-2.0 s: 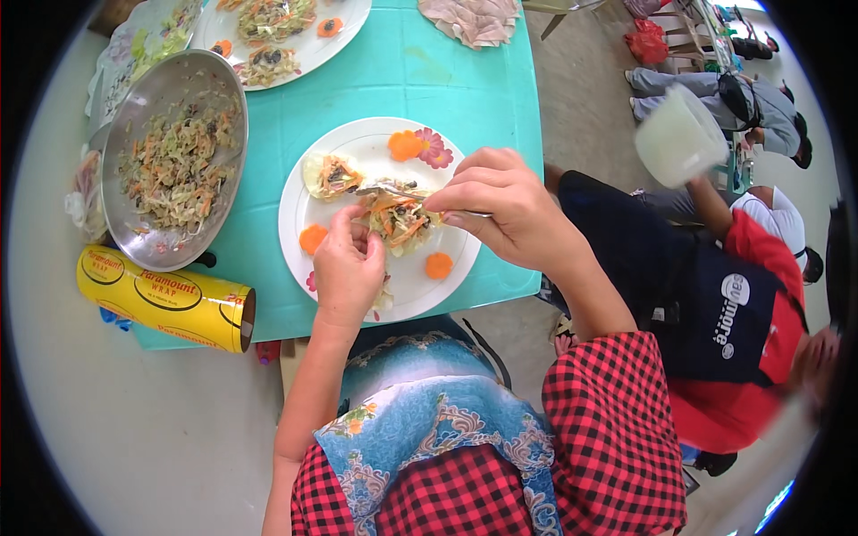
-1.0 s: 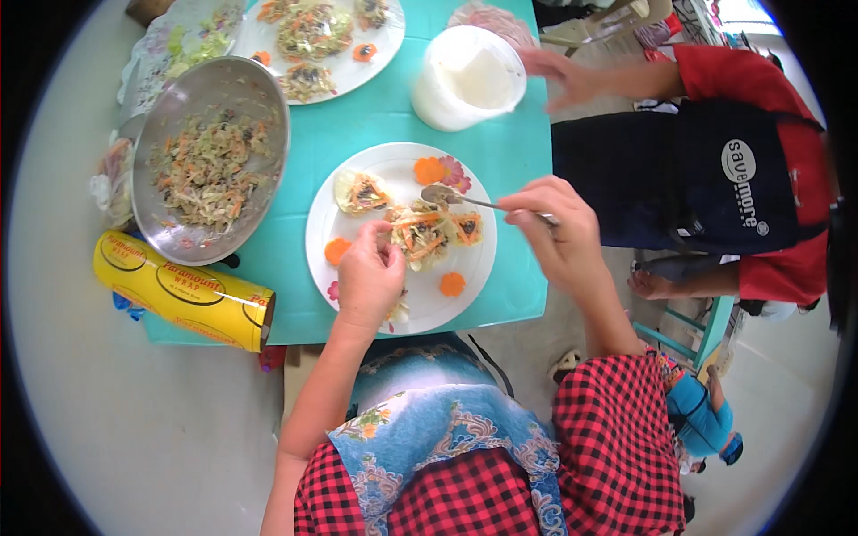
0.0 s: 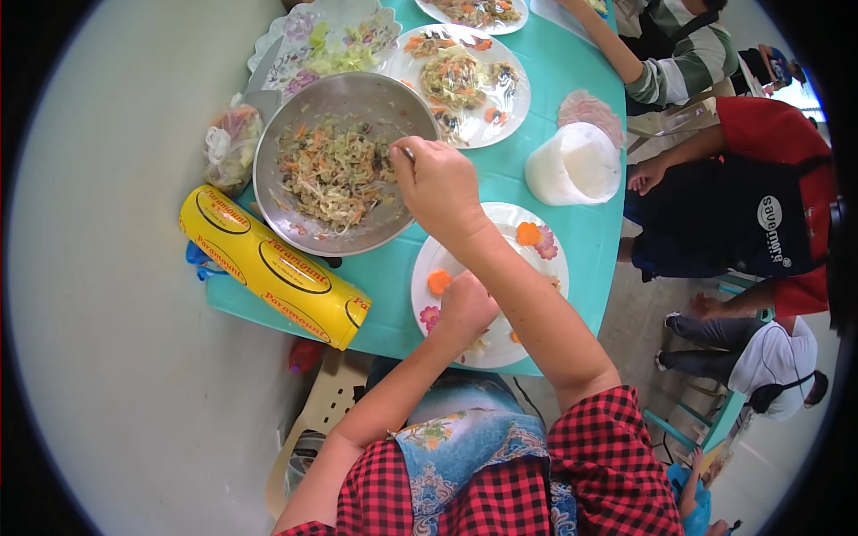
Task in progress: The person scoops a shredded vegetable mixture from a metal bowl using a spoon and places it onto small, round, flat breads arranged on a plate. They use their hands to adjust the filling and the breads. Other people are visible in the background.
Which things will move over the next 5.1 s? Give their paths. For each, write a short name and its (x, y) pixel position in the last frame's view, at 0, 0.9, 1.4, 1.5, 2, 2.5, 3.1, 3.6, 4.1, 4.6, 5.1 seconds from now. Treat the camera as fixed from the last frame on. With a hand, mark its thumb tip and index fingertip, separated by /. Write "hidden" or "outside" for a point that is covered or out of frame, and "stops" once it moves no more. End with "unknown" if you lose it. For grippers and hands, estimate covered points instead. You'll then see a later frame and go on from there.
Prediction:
metal spoon: (397, 155) (391, 168) (407, 161) (408, 167) (460, 159) (615, 250) (538, 357) (521, 359) (517, 359) stops
left hand: (501, 286)/(493, 280) (512, 307)/(503, 278) (510, 305)/(503, 284) (513, 302)/(502, 284) (498, 285)/(495, 273) (469, 271)/(467, 256) (462, 261)/(459, 244) (462, 262)/(458, 242) (458, 262)/(458, 244) (457, 259)/(463, 248) (431, 278)/(452, 261)
right hand: (398, 154)/(400, 152) (404, 151)/(396, 160) (446, 145)/(428, 150) (444, 150)/(424, 156) (538, 173)/(511, 164) (672, 305)/(663, 290) (579, 387)/(568, 378) (553, 380)/(541, 371) (547, 381)/(536, 371) stops

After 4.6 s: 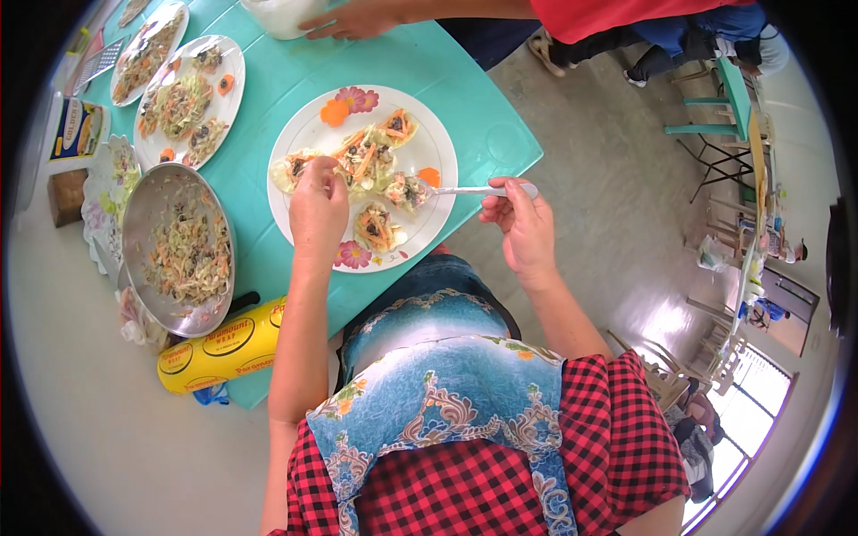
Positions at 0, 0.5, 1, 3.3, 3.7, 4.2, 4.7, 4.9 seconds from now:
metal spoon: (465, 190) (465, 188) (463, 200) (455, 190) (421, 174) (418, 156) (414, 144) (419, 144)
left hand: (335, 177)/(332, 164) (337, 210)/(332, 183) (348, 197)/(343, 175) (353, 190)/(355, 168) stops
right hand: (514, 182)/(492, 183) (516, 182)/(496, 182) (516, 193)/(495, 194) (488, 182)/(478, 184) (432, 171)/(432, 166) (427, 131)/(439, 139) (407, 149)/(418, 146) (415, 148)/(422, 144)

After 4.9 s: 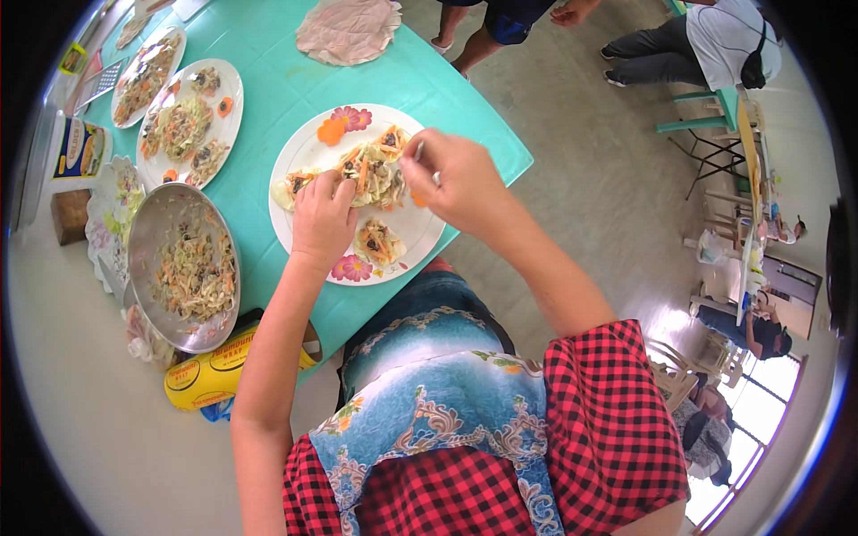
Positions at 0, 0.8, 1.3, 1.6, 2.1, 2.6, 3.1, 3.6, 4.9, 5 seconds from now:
metal spoon: (412, 158) (427, 160) (425, 174) (439, 195) (423, 189) (429, 186) (449, 173) (426, 178) (398, 200) (416, 197)
right hand: (408, 162)/(414, 158) (432, 161)/(437, 155) (437, 177)/(443, 172) (447, 195)/(452, 190) (441, 170)/(442, 176) (459, 157)/(457, 168) (487, 142)/(481, 153) (452, 152)/(450, 162) (438, 170)/(434, 176) (458, 173)/(453, 177)

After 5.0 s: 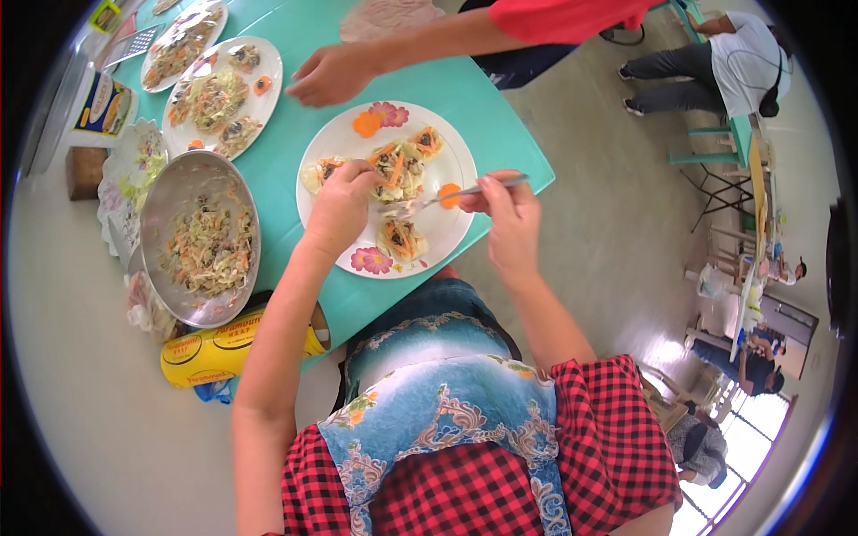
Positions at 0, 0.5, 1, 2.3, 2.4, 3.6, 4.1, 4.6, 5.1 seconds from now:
metal spoon: (445, 197) (333, 108) (201, 213) (222, 193) (225, 184) (246, 151) (274, 152) (264, 183) (263, 178)
left hand: (364, 190)/(376, 181) (383, 191)/(382, 178) (393, 186)/(384, 169) (406, 205)/(397, 190) (407, 209)/(394, 194) (379, 235)/(368, 235) (391, 210)/(370, 211) (394, 207)/(371, 206) (392, 200)/(370, 199)
right hand: (488, 178)/(482, 182) (443, 59)/(405, 56) (183, 192)/(188, 183) (212, 149)/(222, 166) (219, 135)/(227, 154) (270, 78)/(260, 105) (303, 83)/(293, 106) (288, 115)/(279, 139) (291, 107)/(281, 130)

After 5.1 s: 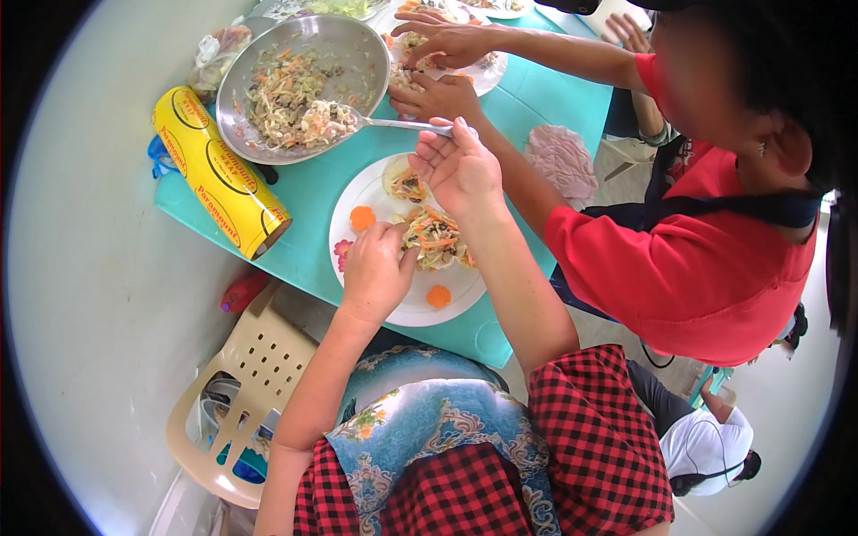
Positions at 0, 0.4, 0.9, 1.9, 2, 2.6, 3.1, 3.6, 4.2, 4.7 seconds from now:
metal spoon: (385, 123) (402, 129) (441, 139) (470, 166) (472, 167) (440, 163) (432, 203) (430, 224) (446, 226) (451, 210)
left hand: (412, 249)/(404, 230) (402, 254)/(393, 233) (393, 259)/(383, 237) (375, 256)/(367, 239) (383, 262)/(377, 248) (362, 246)/(360, 229) (350, 236)/(351, 219) (358, 239)/(358, 226) (399, 267)/(395, 251) (410, 278)/(406, 256)
right hand: (461, 122)/(436, 122) (485, 127)/(459, 128) (516, 129)/(489, 131) (533, 147)/(510, 153) (529, 145)/(507, 153) (466, 126)/(451, 144) (434, 215)/(425, 211) (455, 237)/(439, 229) (473, 245)/(459, 234) (475, 220)/(467, 212)

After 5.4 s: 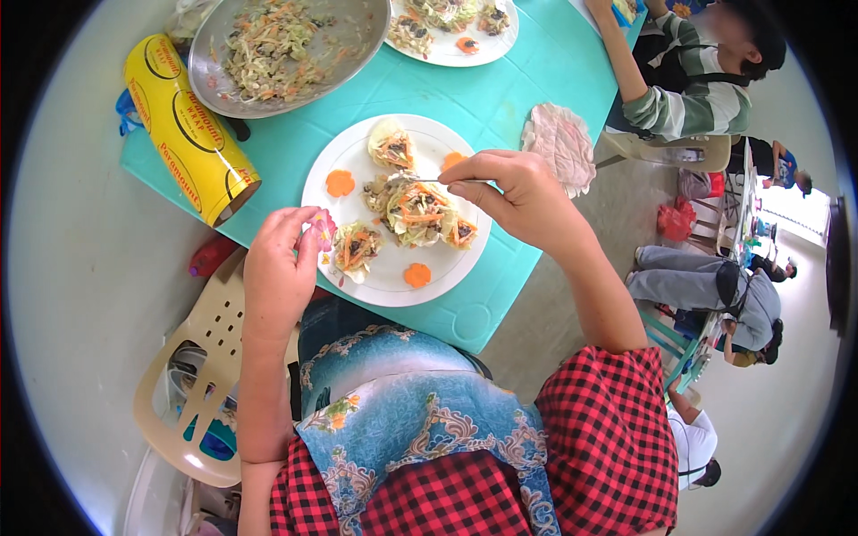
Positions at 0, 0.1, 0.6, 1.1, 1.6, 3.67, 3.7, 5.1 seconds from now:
metal spoon: (432, 181) (431, 175) (394, 192) (403, 209) (413, 192) (482, 171) (484, 173) (537, 130)
left hand: (310, 231)/(314, 210) (304, 231)/(307, 211) (294, 233)/(295, 214) (286, 232)/(286, 212) (281, 230)/(283, 210) (308, 226)/(313, 206) (314, 223)/(318, 203) (319, 219)/(325, 192)
right hand: (459, 186)/(450, 180) (456, 182)/(449, 174) (412, 205)/(403, 195) (419, 217)/(406, 210) (426, 195)/(412, 190) (506, 192)/(499, 179) (509, 192)/(502, 179) (584, 157)/(571, 142)

